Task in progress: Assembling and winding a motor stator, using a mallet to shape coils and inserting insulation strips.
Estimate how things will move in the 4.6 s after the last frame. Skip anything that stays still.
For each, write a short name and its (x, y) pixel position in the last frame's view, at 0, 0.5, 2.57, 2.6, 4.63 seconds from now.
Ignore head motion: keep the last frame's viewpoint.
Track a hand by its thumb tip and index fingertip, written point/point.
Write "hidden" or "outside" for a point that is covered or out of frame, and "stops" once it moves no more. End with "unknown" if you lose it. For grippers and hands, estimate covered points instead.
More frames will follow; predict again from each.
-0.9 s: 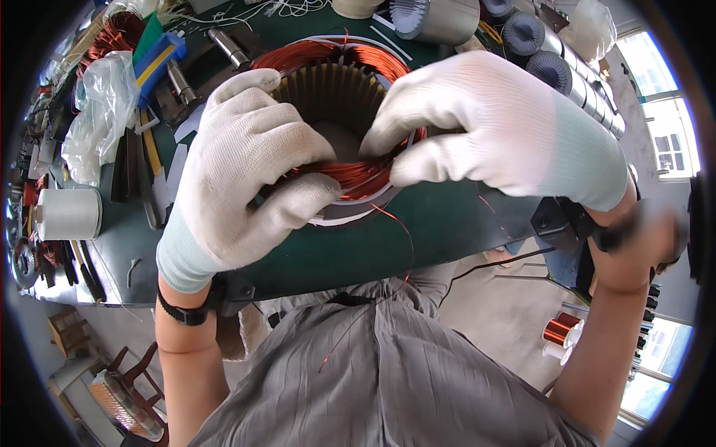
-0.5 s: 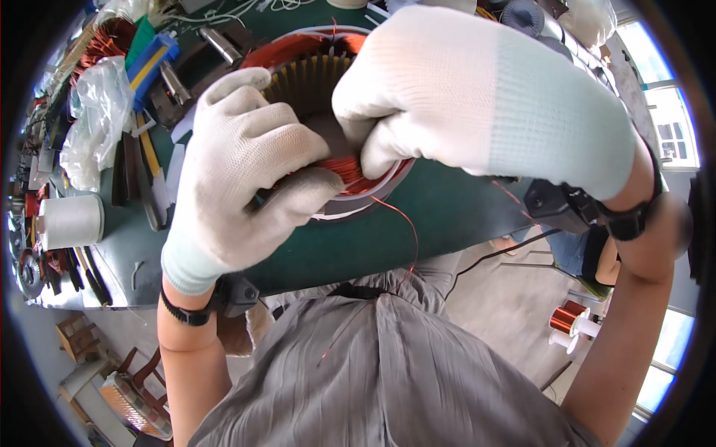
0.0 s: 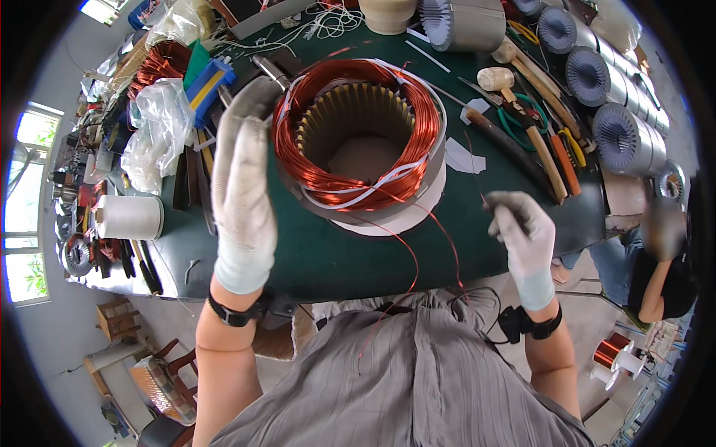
motor stator with copper windings: (358, 140) (348, 138) (366, 134) (365, 134) (376, 131)
left hand: (249, 125)/(264, 82) (284, 87)/(309, 54) (310, 203)/(292, 129) (338, 219)/(314, 131) (207, 198)/(202, 184)
right hand: (497, 210)/(487, 201) (488, 238)/(484, 228) (500, 190)/(492, 168) (496, 202)/(489, 180) unknown

